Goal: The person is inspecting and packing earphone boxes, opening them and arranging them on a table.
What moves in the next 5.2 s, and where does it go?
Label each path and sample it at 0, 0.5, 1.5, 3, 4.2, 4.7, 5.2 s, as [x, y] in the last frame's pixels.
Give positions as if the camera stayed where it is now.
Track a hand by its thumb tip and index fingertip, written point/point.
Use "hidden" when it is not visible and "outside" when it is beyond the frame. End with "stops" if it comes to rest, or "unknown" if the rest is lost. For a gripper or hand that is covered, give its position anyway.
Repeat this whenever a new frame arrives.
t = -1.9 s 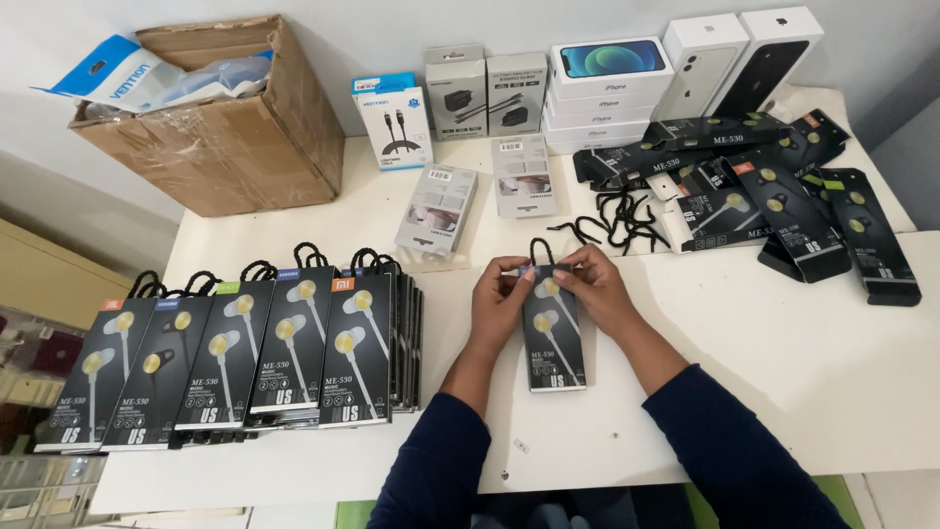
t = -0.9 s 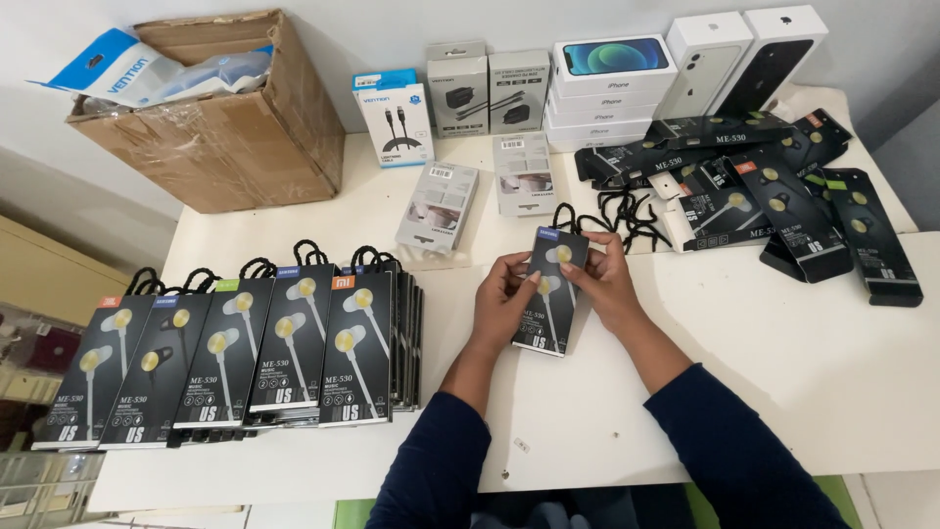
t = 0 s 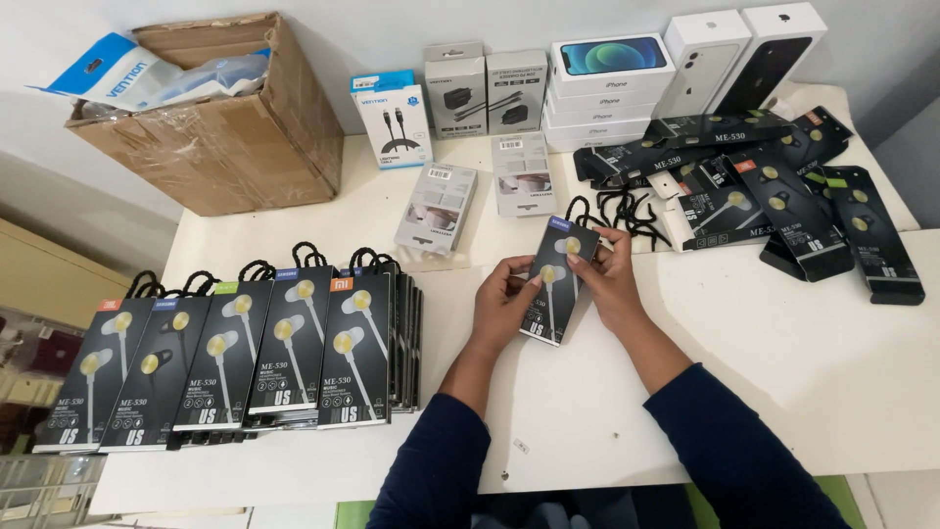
black earphone box with blue label and cord loop: [558, 282] [557, 280] [574, 252] [563, 308] [576, 265] [579, 249] [541, 249]
left hand: [540, 281]/[534, 262] [540, 280]/[535, 261] [547, 284]/[529, 252] [545, 280]/[533, 249] [551, 273]/[546, 258] [555, 270]/[542, 243] [533, 262]/[538, 253]
right hand: [571, 257]/[596, 232] [570, 256]/[595, 231] [613, 237]/[637, 235] [572, 253]/[575, 244] [616, 217]/[625, 217] [632, 213]/[641, 216] [587, 196]/[592, 203]

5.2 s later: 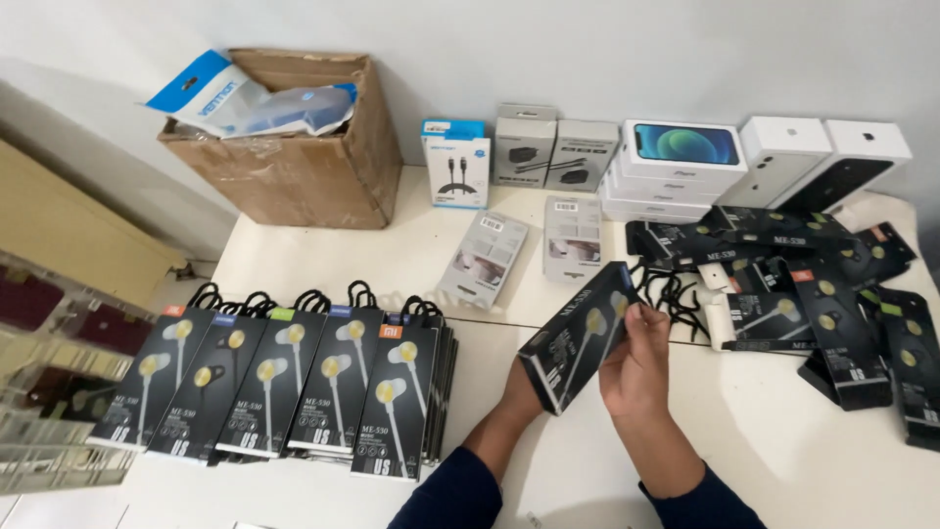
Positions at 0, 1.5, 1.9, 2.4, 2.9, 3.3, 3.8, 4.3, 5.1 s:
black earphone box with blue label and cord loop: [579, 338] [271, 393] [170, 383] [142, 384] [146, 377] stops
left hand: [569, 351]/[575, 342] [262, 474]/[162, 464] [171, 441]/[67, 448] [130, 434]/[26, 448] [103, 482]/outside outside [575, 480]/[583, 462] [638, 462]/[654, 447] [921, 362]/[874, 343]
right hand: [636, 308]/[640, 315] [286, 335]/[307, 311] [172, 326]/[192, 309] [160, 332]/[171, 313] [138, 354]/[131, 347] [503, 437]/[502, 430] [583, 463]/[578, 455] [639, 445]/[634, 437] [843, 380]/[867, 336]

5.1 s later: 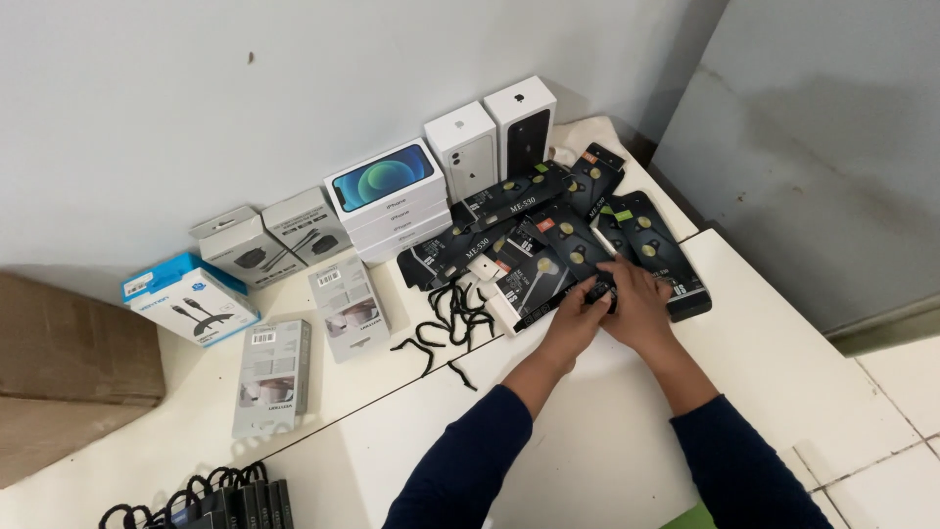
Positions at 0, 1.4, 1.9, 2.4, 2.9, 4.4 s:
black earphone box with orange-red label and open flaps: [590, 264] [392, 465] [390, 457] [389, 452] [385, 459] [418, 470]
left hand: [620, 284]/[602, 272] outside/[390, 496] [423, 526]/[395, 478] [417, 527]/[394, 479] outside/[389, 482] [437, 527]/[386, 469]
right hand: [605, 309]/[600, 265] outside/[412, 511] [418, 506]/[398, 483] [390, 449]/[375, 424] [413, 427]/[405, 413] [397, 435]/[409, 416]

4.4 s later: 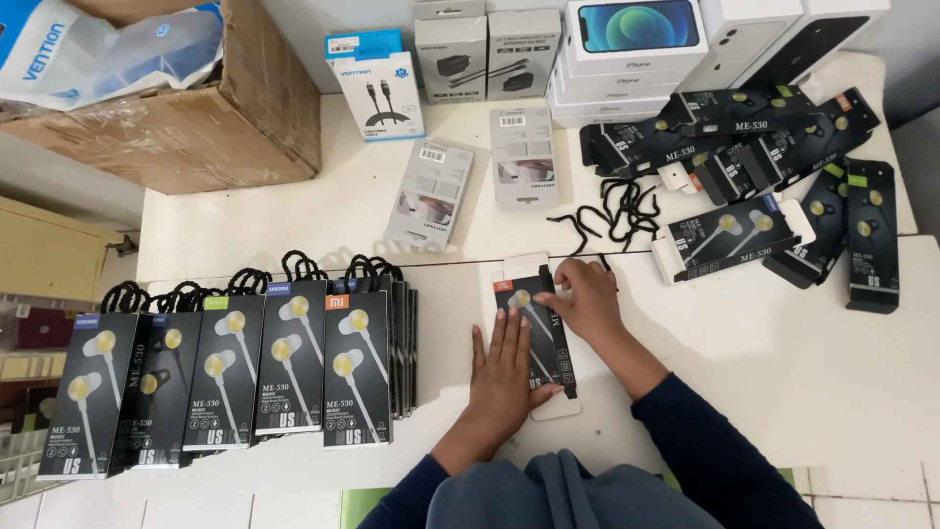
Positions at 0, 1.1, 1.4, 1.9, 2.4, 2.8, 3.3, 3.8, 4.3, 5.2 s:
black earphone box with orange-red label and open flaps: [532, 335] [538, 339] [550, 340] [552, 338] [553, 336] [550, 331] [551, 331] [562, 349] [584, 387] [624, 387]
left hand: [562, 387]/[524, 322] [554, 372]/[545, 328] [569, 372]/[566, 330] [546, 372]/[544, 326] [542, 374]/[552, 311] [543, 371]/[559, 289] [543, 375]/[549, 285] [549, 386]/[533, 332] [571, 410]/[536, 342] [585, 406]/[551, 366]
right hand: [540, 297]/[559, 286] [554, 350]/[563, 318] [569, 349]/[569, 318] [578, 366]/[580, 325] [576, 382]/[574, 316] [575, 380]/[563, 293] [576, 382]/[569, 281] [582, 397]/[592, 354] [607, 393]/[631, 336] [620, 407]/[660, 363]

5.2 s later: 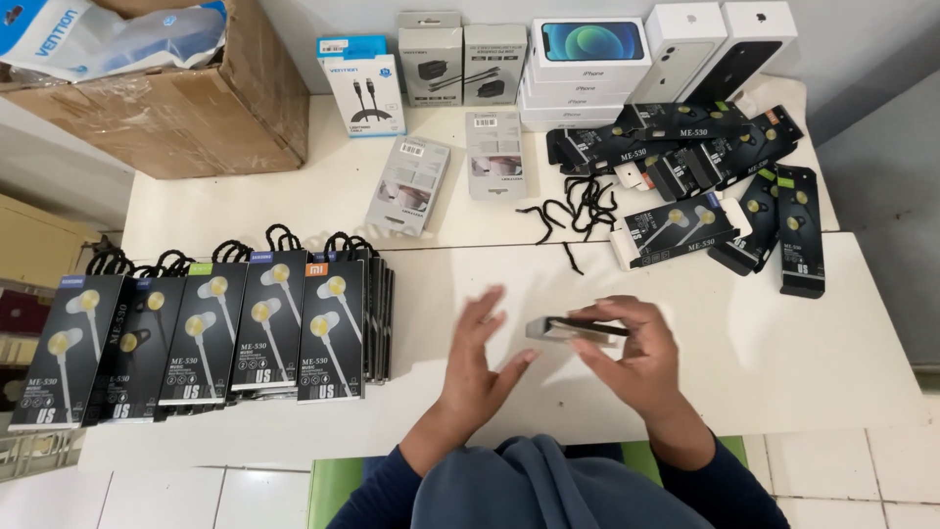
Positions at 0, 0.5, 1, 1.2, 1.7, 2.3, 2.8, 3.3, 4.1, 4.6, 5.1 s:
black earphone box with orange-red label and open flaps: [571, 329] [538, 341] [546, 350] [544, 346] [545, 348] [543, 349] [531, 355] [534, 353] [474, 334] [542, 310] [539, 357]
left hand: [539, 352]/[507, 311] [527, 352]/[510, 322] [530, 359]/[525, 330] [526, 361]/[522, 334] [517, 360]/[528, 343] [531, 361]/[527, 319] [531, 357]/[535, 356] [528, 355]/[520, 349] [494, 363]/[444, 284] [502, 337]/[410, 292] [506, 356]/[509, 323]
right hand: [568, 348]/[601, 305] [556, 353]/[562, 332] [548, 360]/[547, 328] [551, 362]/[547, 331] [553, 368]/[564, 345] [558, 368]/[574, 335] [554, 360]/[551, 357] [552, 361]/[574, 337] [551, 358]/[561, 311] [581, 338]/[603, 312] [552, 380]/[545, 365]

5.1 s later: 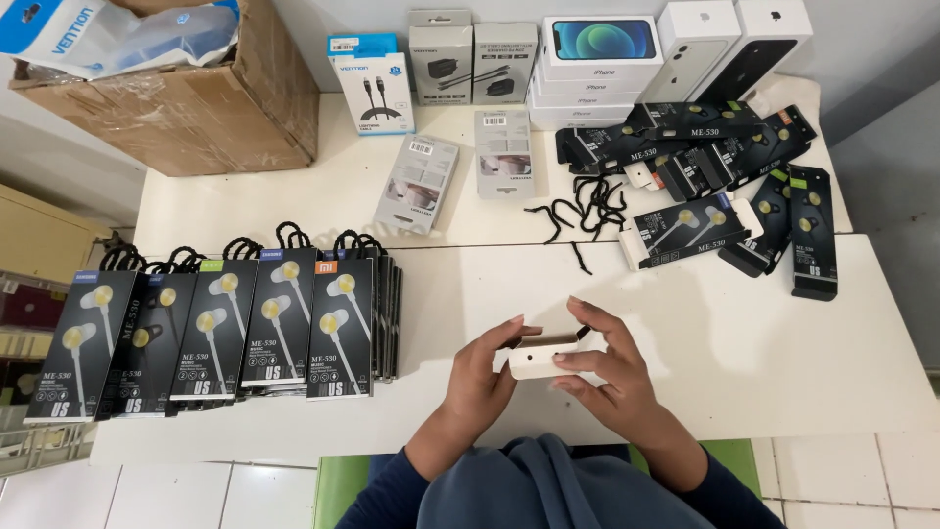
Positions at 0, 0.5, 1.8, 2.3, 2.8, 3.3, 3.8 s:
black earphone box with orange-red label and open flaps: [549, 356] [549, 378] [542, 370] [544, 357] [526, 350] [526, 343] [541, 344]
left hand: [515, 355]/[519, 322] [536, 364]/[525, 320] [533, 354]/[532, 345] [533, 357]/[527, 347] [508, 331]/[478, 284] [501, 336]/[493, 299] [528, 338]/[517, 310]
right hand: [562, 380]/[555, 364] [566, 348]/[598, 346] [581, 366]/[616, 377] [578, 362]/[608, 347] [551, 341]/[568, 304] [541, 349]/[549, 314] [558, 350]/[556, 322]

